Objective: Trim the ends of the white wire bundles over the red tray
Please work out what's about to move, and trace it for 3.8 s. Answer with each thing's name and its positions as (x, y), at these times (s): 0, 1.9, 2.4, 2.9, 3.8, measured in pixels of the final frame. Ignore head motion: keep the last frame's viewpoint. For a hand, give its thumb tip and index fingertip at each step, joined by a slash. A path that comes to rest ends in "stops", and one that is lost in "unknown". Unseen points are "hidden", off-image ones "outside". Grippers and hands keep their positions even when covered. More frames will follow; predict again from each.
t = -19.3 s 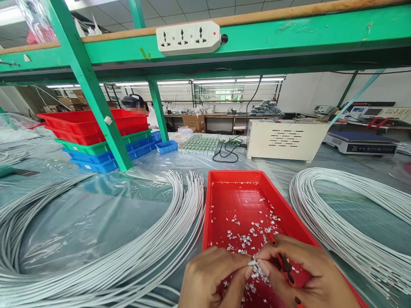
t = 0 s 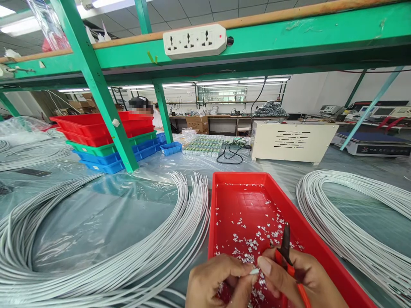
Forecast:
red-handled scissors: hidden (331, 243) (315, 245) (309, 244) (291, 246)
small bundle of white wires: (164, 299) (164, 299) (164, 299) outside hidden

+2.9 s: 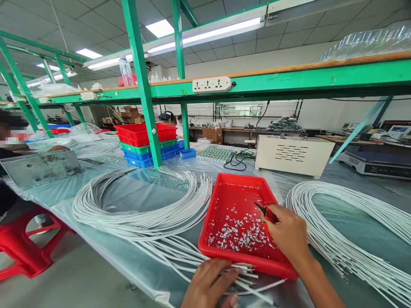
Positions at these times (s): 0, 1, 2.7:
red-handled scissors: (267, 214) (258, 216) hidden
small bundle of white wires: (202, 267) hidden (217, 208)
right hand: (262, 210)/(268, 219) (258, 215)/(256, 218) unknown

